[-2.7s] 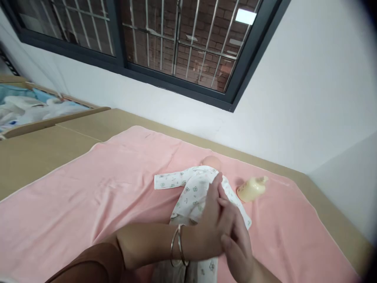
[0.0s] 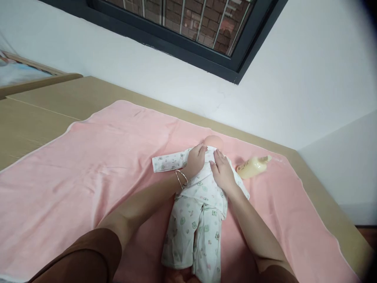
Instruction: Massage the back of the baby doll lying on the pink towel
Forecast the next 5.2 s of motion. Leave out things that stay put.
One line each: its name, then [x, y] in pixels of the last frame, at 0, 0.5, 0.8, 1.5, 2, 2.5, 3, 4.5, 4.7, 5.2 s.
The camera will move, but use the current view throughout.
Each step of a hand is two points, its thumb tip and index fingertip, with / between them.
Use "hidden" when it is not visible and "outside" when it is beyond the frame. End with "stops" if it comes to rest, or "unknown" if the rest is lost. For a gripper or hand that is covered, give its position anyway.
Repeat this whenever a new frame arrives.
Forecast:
left hand: [203, 146]/[208, 151] [203, 148]/[207, 153] [203, 148]/[207, 153] [206, 157]/[208, 151] [207, 164]/[207, 160] [209, 163]/[209, 156] [209, 161]/[208, 153] stops
right hand: [210, 164]/[210, 153] [214, 163]/[214, 153] [209, 167]/[204, 158] [212, 163]/[218, 154] [211, 170]/[215, 160] [213, 166]/[216, 157] [214, 162]/[218, 153] stops

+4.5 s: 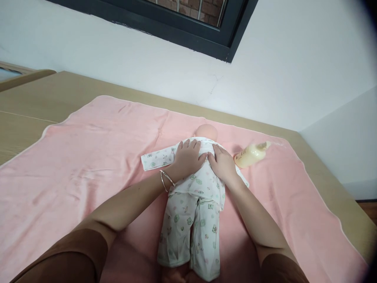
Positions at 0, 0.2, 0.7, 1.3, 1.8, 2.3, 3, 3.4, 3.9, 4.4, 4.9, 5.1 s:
left hand: [205, 153]/[201, 144] [205, 153]/[201, 143] [204, 153]/[200, 143] [204, 153]/[201, 143] [201, 156]/[202, 149] [200, 162]/[204, 151] [203, 164]/[207, 155] [202, 153]/[202, 143] [202, 153]/[202, 144] [203, 154]/[202, 143] [204, 153]/[202, 143] [204, 159]/[206, 157]
right hand: [210, 152]/[210, 145] [210, 152]/[211, 145] [208, 153]/[213, 144] [209, 153]/[212, 144] [209, 158]/[207, 149] [209, 161]/[206, 152] [209, 163]/[208, 152] [208, 155]/[212, 145] [208, 156]/[212, 145] [207, 155]/[212, 145] [208, 154]/[211, 144] [208, 162]/[208, 151]

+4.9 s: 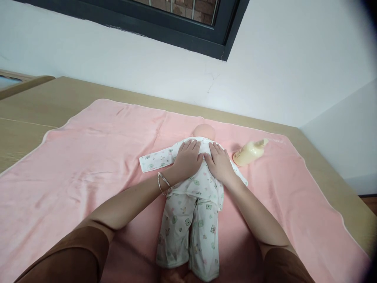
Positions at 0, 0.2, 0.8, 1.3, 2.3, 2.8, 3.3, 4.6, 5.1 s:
left hand: [201, 153]/[200, 143] [201, 159]/[204, 157] [199, 162]/[203, 152] [199, 160]/[199, 148] [200, 153]/[197, 143] [202, 155]/[199, 143] [201, 154]/[199, 145] [196, 144]/[201, 142] [205, 161]/[205, 149]
right hand: [206, 154]/[209, 143] [205, 162]/[206, 151] [207, 162]/[207, 150] [207, 158]/[209, 148] [206, 154]/[209, 145] [207, 155]/[209, 145] [205, 155]/[207, 145] [199, 160]/[201, 146] [229, 163]/[228, 142]

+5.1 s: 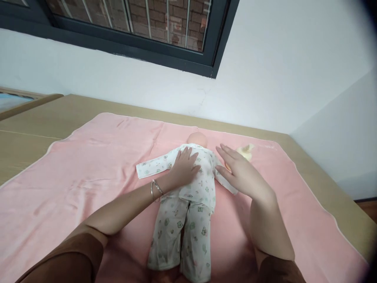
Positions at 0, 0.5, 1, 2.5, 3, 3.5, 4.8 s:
left hand: [198, 166]/[198, 155] [234, 152]/[242, 161] [232, 150]/[244, 160] [196, 158]/[209, 151] [195, 163]/[217, 168] unknown
right hand: [217, 166]/[216, 147] [255, 151]/[251, 142] [250, 150]/[245, 144] [177, 208]/[181, 165] [167, 232]/[173, 179] [189, 186]/[200, 157] [189, 160]/[189, 151]

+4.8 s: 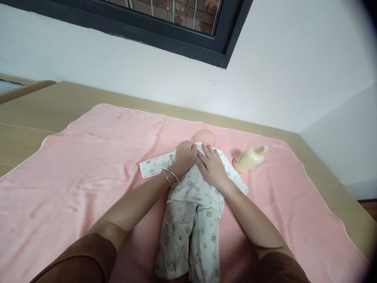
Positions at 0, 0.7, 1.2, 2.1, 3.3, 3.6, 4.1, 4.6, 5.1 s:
left hand: [192, 146]/[195, 152] [195, 159]/[197, 156] [196, 151]/[196, 151] [200, 156]/[196, 152] [201, 160]/[201, 154] [199, 155]/[199, 149] [199, 155]/[198, 148] [198, 154]/[198, 150] [199, 159]/[197, 159]
right hand: [197, 161]/[196, 150] [201, 164]/[212, 153] [199, 160]/[208, 149] [204, 156]/[207, 153] [205, 159]/[206, 160] [205, 154]/[208, 154] [205, 154]/[208, 151] [206, 154]/[207, 148] [207, 158]/[209, 158]

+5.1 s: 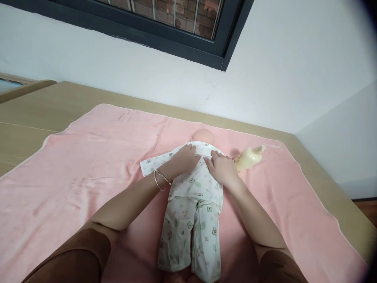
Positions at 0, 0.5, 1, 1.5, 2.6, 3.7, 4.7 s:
left hand: [199, 158]/[197, 158] [200, 160]/[199, 152] [201, 168]/[203, 160] [202, 160]/[198, 149] [208, 165]/[203, 154] [200, 161]/[202, 152] [201, 156]/[199, 151]
right hand: [207, 158]/[209, 157] [206, 158]/[209, 159] [205, 167]/[205, 159] [206, 156]/[210, 152] [206, 162]/[211, 152] [206, 160]/[209, 151] [207, 156]/[211, 149]

